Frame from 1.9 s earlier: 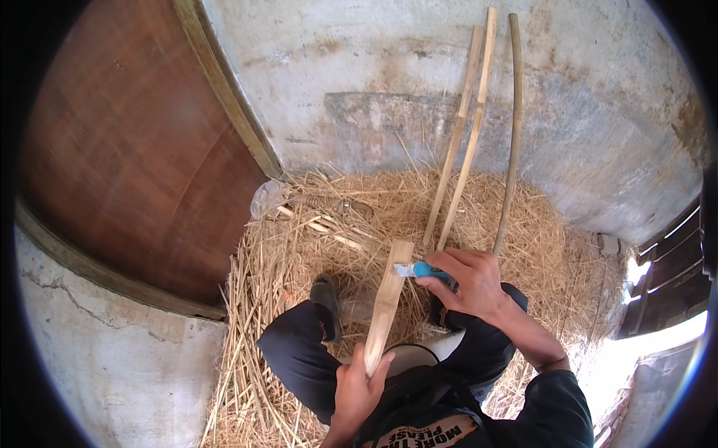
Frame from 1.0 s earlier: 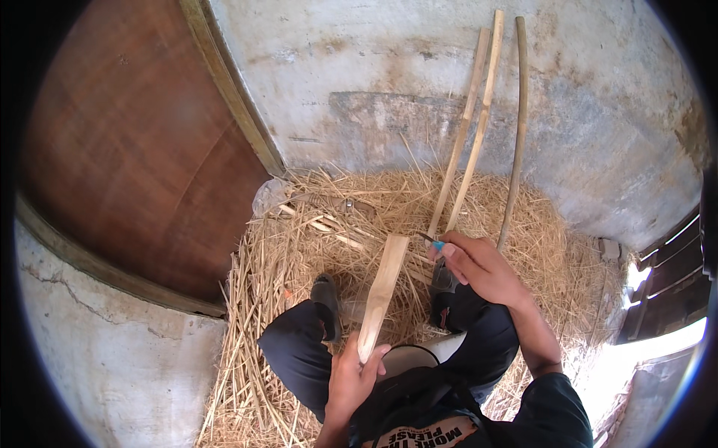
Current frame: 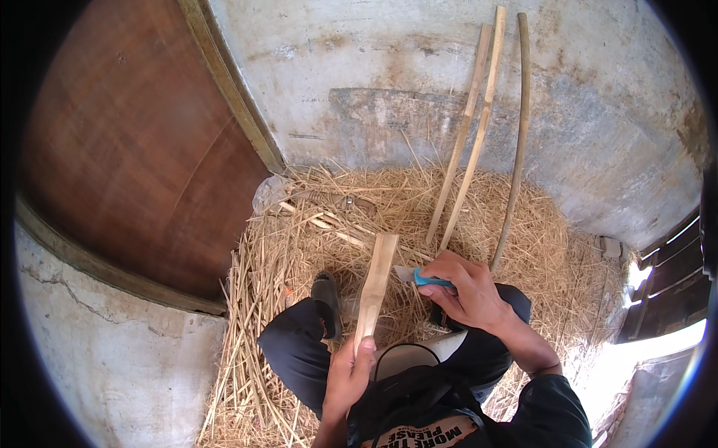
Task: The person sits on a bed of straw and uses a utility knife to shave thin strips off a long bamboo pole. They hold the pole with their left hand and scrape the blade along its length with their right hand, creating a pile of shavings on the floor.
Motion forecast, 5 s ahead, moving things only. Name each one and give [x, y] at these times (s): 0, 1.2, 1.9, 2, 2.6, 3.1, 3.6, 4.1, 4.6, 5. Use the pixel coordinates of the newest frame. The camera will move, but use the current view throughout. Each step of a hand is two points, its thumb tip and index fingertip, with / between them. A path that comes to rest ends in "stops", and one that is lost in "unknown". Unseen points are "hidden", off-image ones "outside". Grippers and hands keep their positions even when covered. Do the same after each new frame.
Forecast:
split bamboo strip: [372, 293] [370, 292] [369, 293] [369, 293] [337, 287] [339, 284] [341, 283] [344, 285] [378, 288] [387, 290]
blue utility knife: [424, 278] [439, 256] [443, 257] [441, 259] [398, 300] [383, 325] [385, 322] [420, 275] [415, 277] [413, 281]
left hand: [367, 338]/[373, 350] [366, 336]/[372, 349] [365, 337]/[370, 350] [365, 337]/[370, 350] [353, 332]/[353, 340] [365, 329]/[354, 335] [366, 329]/[353, 337] [366, 333]/[356, 338] [361, 330]/[377, 344] [372, 332]/[380, 343]
right hand: [420, 292]/[426, 270] [437, 260]/[437, 244] [434, 262]/[431, 255] [432, 267]/[431, 256] [405, 315]/[409, 294] [391, 339]/[395, 319] [393, 336]/[398, 318] [425, 287]/[429, 261] [412, 290]/[421, 261] [407, 297]/[414, 267]

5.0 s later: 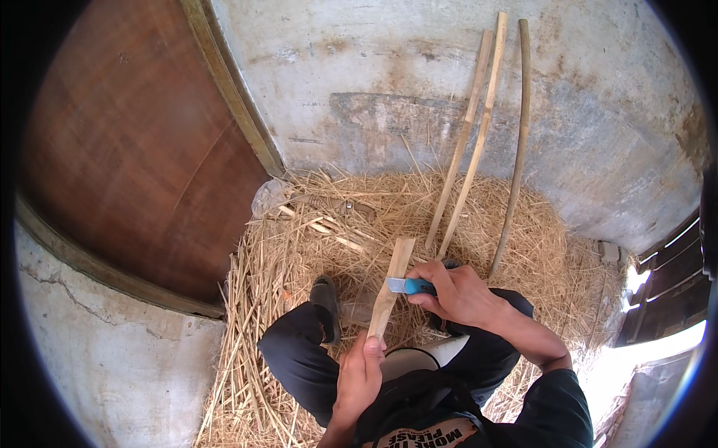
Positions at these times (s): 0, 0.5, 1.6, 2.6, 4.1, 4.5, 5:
split bamboo strip: [387, 296] [389, 294] [388, 300] [382, 305] [382, 309] [382, 308] [371, 293]
blue utility knife: [414, 287] [413, 282] [414, 279] [410, 282] [411, 278] [411, 276] [425, 302]
left hand: [372, 337]/[380, 349] [374, 338]/[378, 349] [374, 343]/[379, 355] [368, 349]/[372, 358] [366, 354]/[374, 364] [367, 356]/[372, 363] [360, 343]/[362, 346]
right hand: [408, 302]/[414, 273] [407, 296]/[420, 276] [406, 291]/[422, 272] [402, 295]/[421, 280] [404, 291]/[422, 275] [404, 289]/[421, 273] [410, 307]/[415, 289]

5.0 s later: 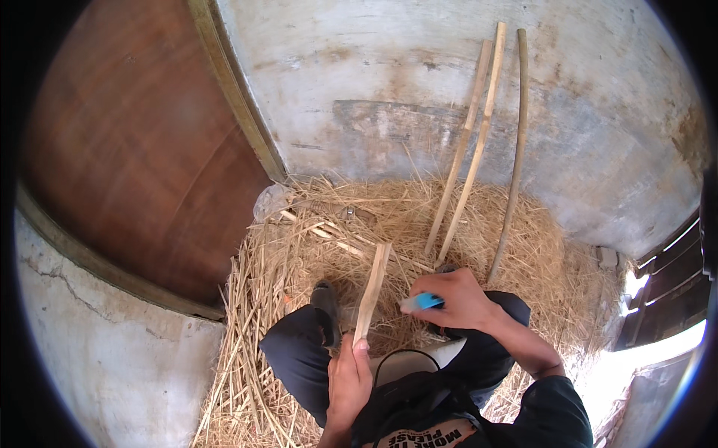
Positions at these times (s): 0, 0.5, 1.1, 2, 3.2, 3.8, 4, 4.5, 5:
split bamboo strip: [371, 295] [390, 299] [397, 303] [384, 298] [393, 297] stops
blue utility knife: [424, 301] [435, 266] [445, 252] [419, 283] [417, 276] [418, 265] stops
left hand: [361, 342]/[362, 346] [382, 342]/[374, 347] [386, 348]/[378, 350] [370, 344]/[378, 352] [380, 343]/[385, 354] [383, 347]/[390, 360] [383, 347]/[389, 358] stops
right hand: [409, 306]/[414, 289] [411, 274]/[417, 268] [419, 271]/[423, 269] [414, 300]/[420, 274] [412, 289]/[425, 269] [416, 277]/[426, 258] stops

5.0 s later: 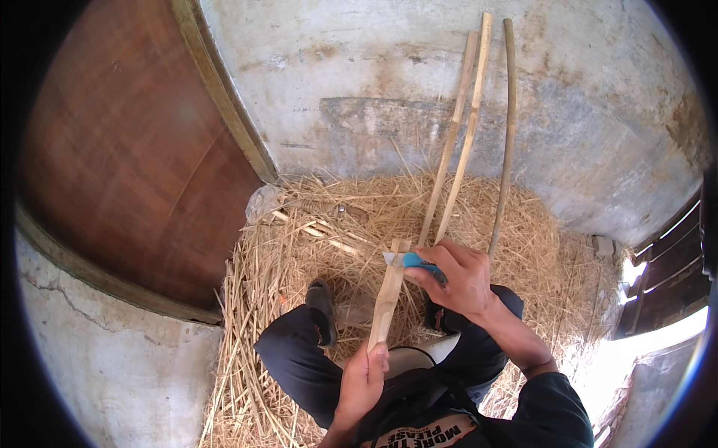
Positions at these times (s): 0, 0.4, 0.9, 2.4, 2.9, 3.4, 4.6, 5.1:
split bamboo strip: [387, 298] [385, 299] [379, 312] [386, 290] [386, 287] [383, 284] [397, 314] [390, 303]
blue utility knife: [413, 260] [414, 258] [508, 193] [414, 271] [403, 290] [399, 289] [464, 215] [408, 300]
left hand: [382, 349]/[382, 352] [377, 346]/[379, 353] [372, 358]/[372, 363] [383, 314]/[392, 329] [383, 314]/[389, 323] [381, 312]/[384, 303] [391, 344]/[389, 343] [387, 333]/[387, 329]
right hand: [409, 271]/[420, 254] [411, 269]/[421, 251] [503, 190]/[506, 195] [410, 285]/[412, 257] [402, 304]/[408, 280] [398, 304]/[405, 280] [454, 221]/[465, 210] [404, 314]/[410, 291]

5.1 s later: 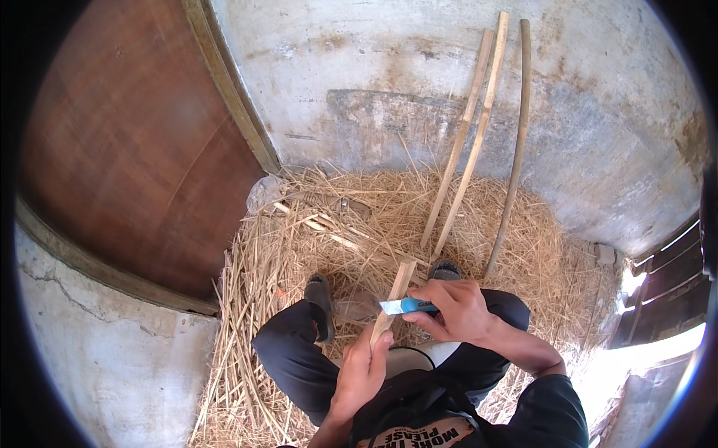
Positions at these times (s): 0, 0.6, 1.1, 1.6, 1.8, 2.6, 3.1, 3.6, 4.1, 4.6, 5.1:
split bamboo strip: [392, 306] [388, 301] [388, 296] [401, 316] [396, 319] [379, 306] [374, 304] [367, 305] [365, 307] [365, 308] [374, 310]
blue utility knife: [411, 305] [402, 312] [404, 307] [454, 243] [473, 242] [432, 285] [435, 273] [438, 276] [413, 328] [428, 276] [395, 323]
left hand: [387, 336]/[387, 331] [384, 331]/[381, 325] [386, 328]/[381, 326] [394, 347]/[386, 348] [392, 349]/[383, 351] [368, 340]/[375, 338] [369, 343]/[369, 326] [364, 341]/[371, 329] [385, 346]/[378, 326] [383, 341]/[371, 333] [370, 339]/[368, 340]
right hand: [405, 319]/[413, 295] [398, 325]/[406, 302] [399, 321]/[407, 299] [448, 250]/[460, 239] [460, 249]/[469, 237] [423, 295]/[430, 266] [441, 270]/[425, 251] [438, 281]/[424, 266] [411, 334]/[402, 323] [429, 283]/[424, 280] [392, 337]/[395, 313]

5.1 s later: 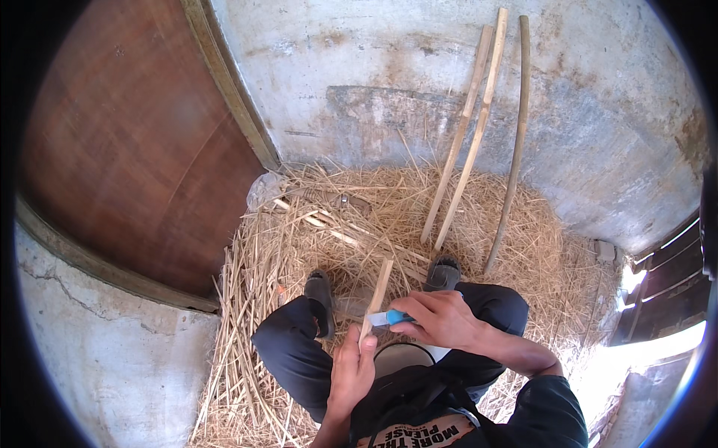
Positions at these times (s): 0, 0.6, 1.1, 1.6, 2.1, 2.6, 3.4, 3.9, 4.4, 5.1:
split bamboo strip: [375, 305] [380, 299] [381, 299] [395, 304] [397, 296] [395, 295] [399, 290] [400, 289] [388, 304] [399, 285]
blue utility knife: [395, 317] [395, 313] [400, 301] [428, 302] [406, 316] [404, 319] [400, 324] [400, 319] [499, 236] [402, 319]
left hand: [370, 334]/[368, 335] [376, 333]/[364, 332] [379, 335]/[363, 337] [388, 340]/[373, 341] [395, 335]/[372, 332] [393, 334]/[371, 333] [397, 332]/[376, 332] [386, 326]/[378, 326] [378, 336]/[372, 340] [385, 323]/[379, 324]
right hand: [392, 331]/[396, 307] [392, 327]/[398, 305] [406, 304]/[414, 288] [420, 311]/[429, 292] [401, 329]/[408, 307] [401, 332]/[408, 312] [396, 336]/[404, 316] [398, 330]/[408, 310] [486, 240]/[490, 234] [399, 332]/[409, 312]

